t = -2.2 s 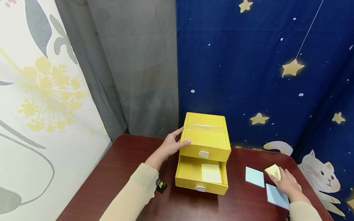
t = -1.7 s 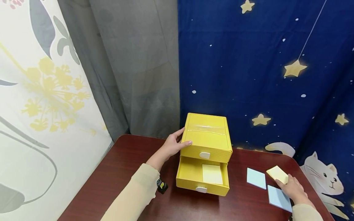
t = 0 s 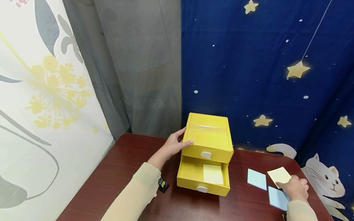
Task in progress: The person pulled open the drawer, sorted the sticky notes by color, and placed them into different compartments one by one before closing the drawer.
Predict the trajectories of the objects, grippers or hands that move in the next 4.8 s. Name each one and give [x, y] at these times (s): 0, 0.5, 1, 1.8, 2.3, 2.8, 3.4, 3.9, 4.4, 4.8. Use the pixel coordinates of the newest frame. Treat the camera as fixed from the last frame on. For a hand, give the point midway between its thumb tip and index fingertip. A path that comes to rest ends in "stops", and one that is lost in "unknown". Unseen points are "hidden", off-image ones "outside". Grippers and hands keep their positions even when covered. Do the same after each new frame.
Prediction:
yellow sticky note pad: [279, 176] [278, 174] [275, 174] [267, 172] [263, 172] [258, 168] [252, 167] [245, 168] [240, 170] [235, 171]
right hand: [283, 183] [284, 176] [280, 174] [270, 176] [267, 176] [263, 175] [256, 173] [250, 172] [244, 175] [239, 177]

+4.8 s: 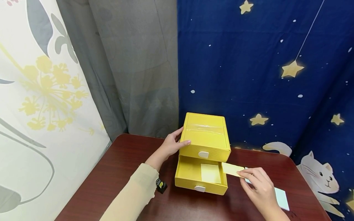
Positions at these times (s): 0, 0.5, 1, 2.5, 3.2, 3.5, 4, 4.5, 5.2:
yellow sticky note pad: [233, 170] [220, 170] [209, 171] [196, 170] stops
right hand: [237, 176] [224, 176] [212, 177] [199, 171] [199, 174] [198, 174] [198, 172] [197, 178] [201, 184]

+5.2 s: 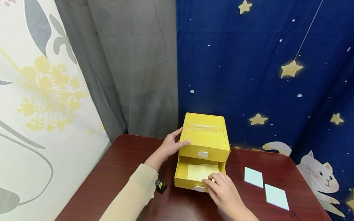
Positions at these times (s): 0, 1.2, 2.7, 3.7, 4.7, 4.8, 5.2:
yellow drawer with white handle: [200, 180] [201, 174] [201, 169] [201, 165] stops
right hand: [201, 184] [202, 175] [204, 174] [205, 169] [195, 181] stops

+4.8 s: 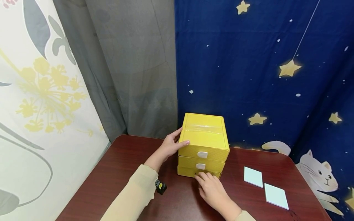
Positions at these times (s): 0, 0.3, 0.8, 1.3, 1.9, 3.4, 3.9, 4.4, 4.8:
yellow drawer with string loop: [196, 174] [196, 174] [197, 174] [197, 174] [198, 176] [199, 183] [199, 185] stops
right hand: [194, 182] [195, 181] [196, 182] [196, 182] [196, 188] [196, 200] [195, 203] [194, 206] [194, 206]

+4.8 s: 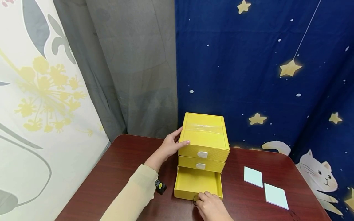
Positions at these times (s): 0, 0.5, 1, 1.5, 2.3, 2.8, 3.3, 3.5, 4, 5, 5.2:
right hand: [194, 206] [193, 203] [211, 191] [231, 179] [238, 177] [240, 175] [244, 174] [246, 174] [248, 175] [249, 175] [250, 173]

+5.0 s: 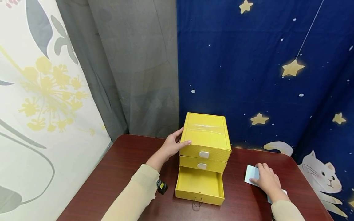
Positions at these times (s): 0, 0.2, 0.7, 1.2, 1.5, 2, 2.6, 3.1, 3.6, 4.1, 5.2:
light blue sticky note pad: [253, 175] [252, 175] [252, 177] [252, 176] [250, 176] [245, 175] [239, 175] [234, 177] [231, 179] [224, 181] [213, 182]
right hand: [251, 175] [252, 174] [254, 174] [253, 178] [250, 179] [245, 177] [240, 180] [236, 183] [233, 185] [226, 186] [215, 186]

